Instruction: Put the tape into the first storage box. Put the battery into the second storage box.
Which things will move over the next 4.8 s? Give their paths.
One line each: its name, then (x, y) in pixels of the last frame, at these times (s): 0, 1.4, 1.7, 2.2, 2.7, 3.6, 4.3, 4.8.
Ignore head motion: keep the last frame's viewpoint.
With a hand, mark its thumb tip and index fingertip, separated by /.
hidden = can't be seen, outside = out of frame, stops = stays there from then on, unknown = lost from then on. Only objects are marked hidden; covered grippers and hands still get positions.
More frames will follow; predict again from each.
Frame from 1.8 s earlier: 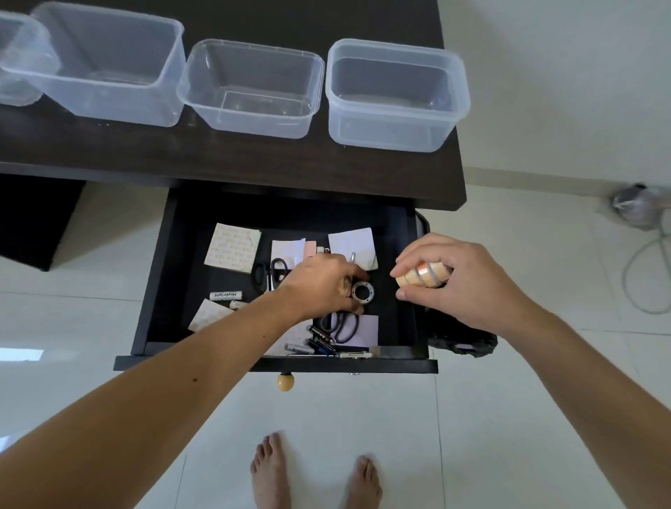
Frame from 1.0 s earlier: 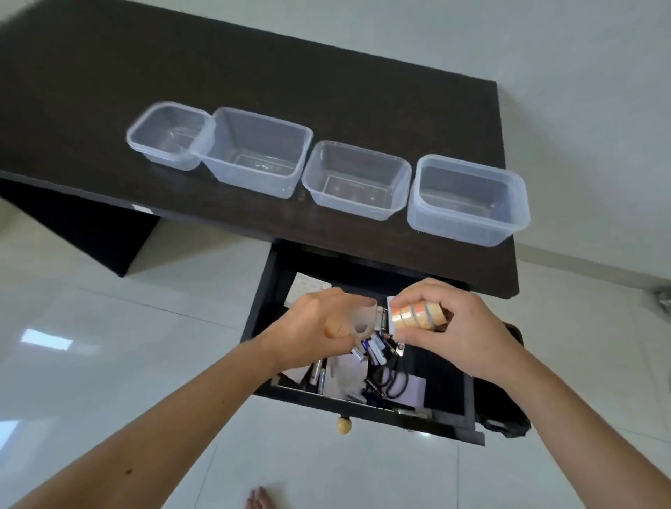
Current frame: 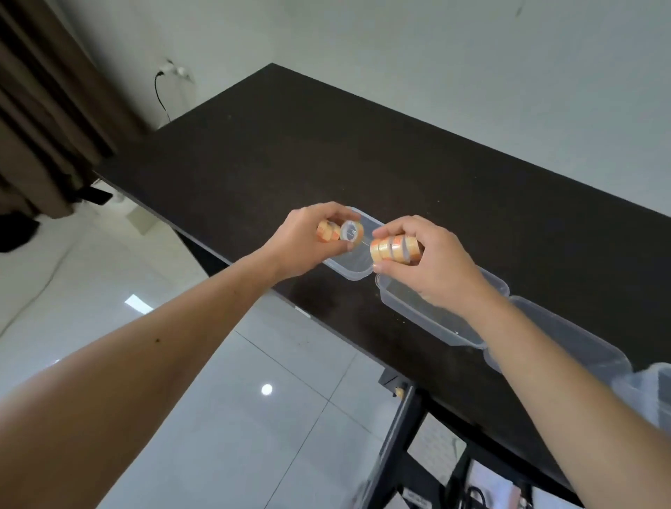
stack of orange tape rolls: (395, 249) (363, 238) (354, 244) stops
small bunch of orange tape rolls: (340, 232) (340, 253) (337, 249) stops
left hand: (353, 242)/(356, 220) (344, 263)/(343, 226) (366, 327)/(364, 292) outside/(484, 506) outside outside outside outside
right hand: (374, 267)/(378, 234) (358, 249)/(359, 220) (409, 331)/(413, 298) outside outside outside outside outside

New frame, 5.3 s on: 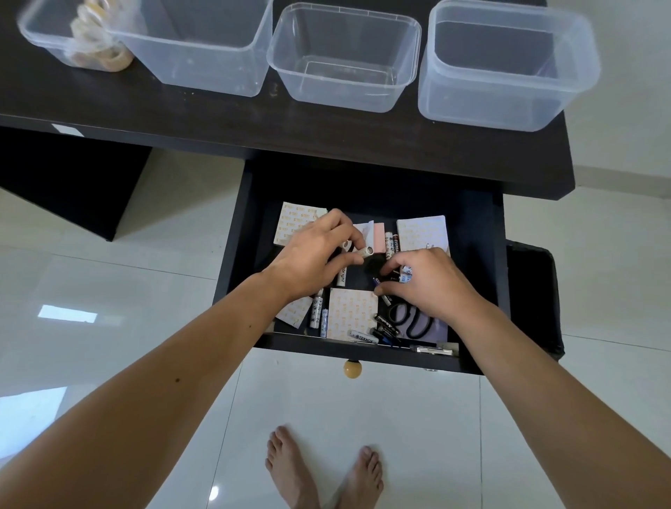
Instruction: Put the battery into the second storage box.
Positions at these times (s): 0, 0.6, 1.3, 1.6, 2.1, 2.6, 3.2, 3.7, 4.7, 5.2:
handful of mostly white batteries: (355, 251) (359, 244) (342, 273) (345, 279) (351, 253) (355, 250) (374, 275) (348, 262) (319, 248) (316, 246)
handful of blue, white and black batteries: (402, 274) (401, 266) (410, 259) (416, 262) (412, 270) (420, 249) (437, 244) (424, 249) (410, 239) (412, 239)
left hand: (360, 257)/(361, 246) (355, 251)/(376, 229) (358, 274)/(371, 264) (341, 280)/(365, 271) (359, 260)/(360, 250) (358, 256)/(373, 241) (390, 291)/(393, 274) (361, 270)/(361, 261) (343, 253)/(340, 244) (342, 255)/(330, 251)
right hand: (371, 289)/(380, 274) (375, 266)/(376, 262) (380, 263)/(392, 263) (383, 269)/(395, 269) (387, 274)/(391, 271) (402, 247)/(391, 232) (405, 241)/(416, 243) (392, 253)/(399, 251) (376, 253)/(390, 246) (388, 243)/(393, 240)

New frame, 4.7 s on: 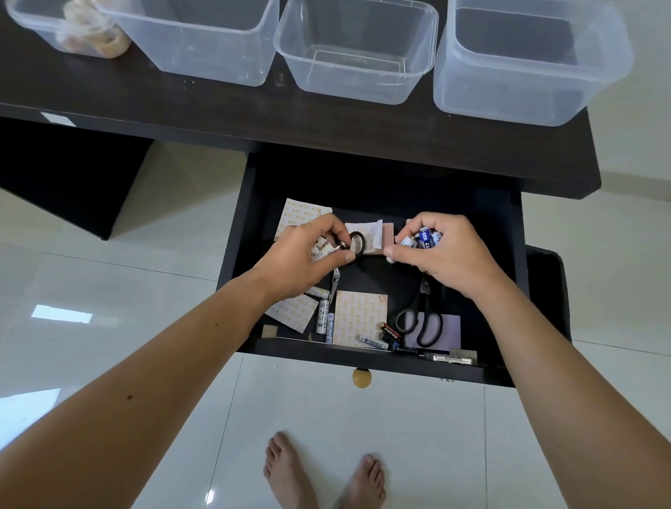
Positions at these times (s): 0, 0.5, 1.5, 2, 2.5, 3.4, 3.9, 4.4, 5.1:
handful of mostly white batteries: (325, 248) (323, 246) (314, 291) (315, 292) (316, 276) (322, 276) (347, 299) (362, 317) (345, 278)
handful of blue, white and black batteries: (423, 239) (424, 239) (420, 242) (410, 263) (405, 305) (418, 283) (410, 313) (418, 288) (429, 279)
left hand: (351, 253)/(347, 243) (350, 255)/(337, 251) (320, 335)/(334, 299) (331, 323)/(323, 298) (345, 291)/(340, 280) (356, 308)/(342, 297) (378, 325)/(355, 314) (372, 331)/(382, 325) (368, 296)/(359, 287)
right hand: (386, 254)/(401, 246) (398, 243)/(403, 240) (389, 250)/(397, 242) (384, 286)/(383, 282) (386, 341)/(386, 326) (402, 304)/(404, 299) (391, 343)/(386, 331) (389, 308)/(392, 298) (409, 299)/(399, 297)

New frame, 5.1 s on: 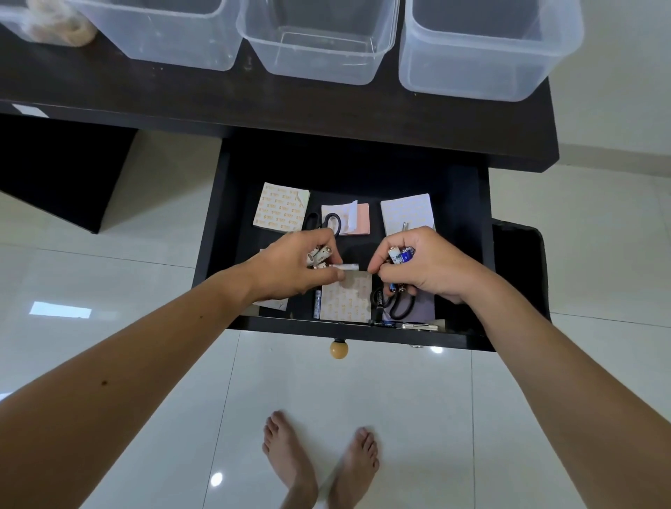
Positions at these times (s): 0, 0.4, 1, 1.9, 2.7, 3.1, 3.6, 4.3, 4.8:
handful of mostly white batteries: (322, 257) (322, 262) (358, 296) (346, 291) (231, 227) (218, 225) (205, 231) (202, 234) (237, 245)
handful of blue, white and black batteries: (401, 255) (398, 291) (417, 256) (409, 259) (311, 257) (304, 264) (306, 253) (288, 255) (315, 240)
left hand: (344, 273)/(336, 266) (341, 272)/(353, 267) (374, 312)/(384, 309) (360, 307)/(357, 306) (253, 234)/(264, 214) (242, 228)/(249, 220) (234, 228)/(236, 233) (229, 229)/(233, 233) (266, 251)/(263, 247)
right hand: (383, 275)/(373, 273) (382, 320)/(364, 299) (383, 270)/(388, 263) (377, 274)/(376, 269) (282, 277)/(289, 263) (284, 280)/(293, 270) (281, 268)/(288, 264) (279, 266)/(278, 250) (294, 257)/(300, 246)

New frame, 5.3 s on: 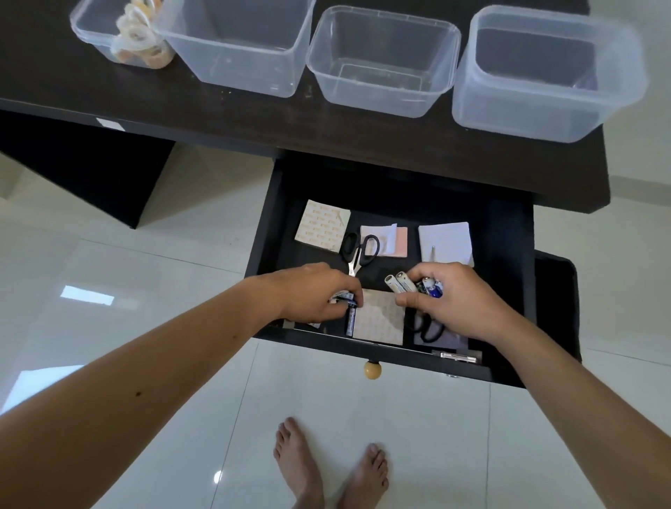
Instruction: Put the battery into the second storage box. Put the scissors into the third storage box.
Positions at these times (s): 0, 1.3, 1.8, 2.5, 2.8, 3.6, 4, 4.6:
handful of mostly white batteries: (343, 297) (344, 293) (279, 188) outside (227, 17) (227, 51) stops
handful of blue, white and black batteries: (417, 284) (415, 284) (388, 187) outside (274, 7) (266, 52) stops
large black-handled scissors: (429, 317) (429, 317) (429, 317) (429, 317) (429, 317) (429, 317) (429, 317) (427, 299)
left hand: (347, 305)/(363, 304) (366, 311)/(356, 305) (314, 191)/(305, 192) outside (232, 14)/outside outside (296, 84)/(296, 44) (363, 267)/(352, 259)
right hand: (394, 297)/(401, 289) (393, 299)/(399, 289) (354, 198)/(360, 185) outside (248, 3)/outside outside (365, 121)/(364, 100) (418, 282)/(430, 265)

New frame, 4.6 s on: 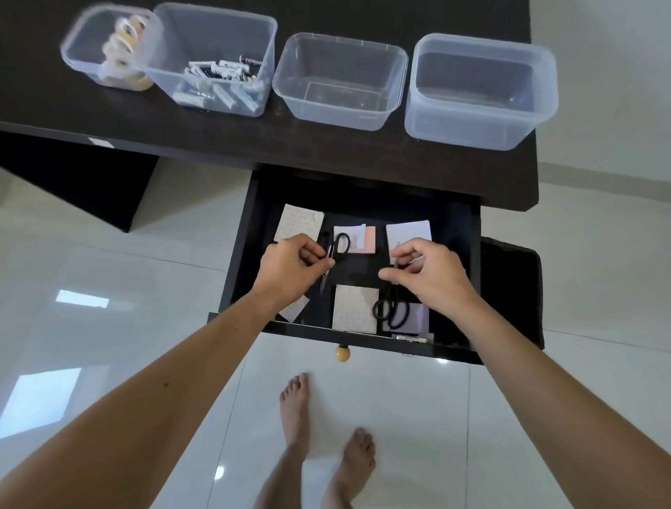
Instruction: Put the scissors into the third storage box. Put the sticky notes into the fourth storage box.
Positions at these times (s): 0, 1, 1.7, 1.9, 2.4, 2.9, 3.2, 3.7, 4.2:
small black-handled scissors: (331, 256) (336, 261) (340, 73) (352, 85) (336, 99) stops
large black-handled scissors: (393, 290) (397, 285) (435, 154) (446, 140) (372, 55) (337, 94) (347, 93) stops
pale yellow patterned sticky note pad: (300, 225) (300, 225) (300, 225) (300, 225) (300, 225) (300, 225) (300, 225) (306, 228) (306, 239)
left hand: (333, 263)/(323, 256) (325, 271)/(322, 264) (326, 45)/(330, 47) (346, 56)/(344, 61) (270, 46)/(264, 21) (290, 195)/(290, 172) (316, 221)/(318, 194) (313, 255)/(323, 208) (312, 262)/(324, 212)
right hand: (380, 275)/(392, 260) (382, 279)/(392, 275) (424, 138)/(423, 127) (426, 128)/(437, 116) (347, 42)/(359, 37) (317, 89)/(323, 79) (333, 123)/(329, 112) (367, 282)/(367, 267) (357, 311)/(349, 280)

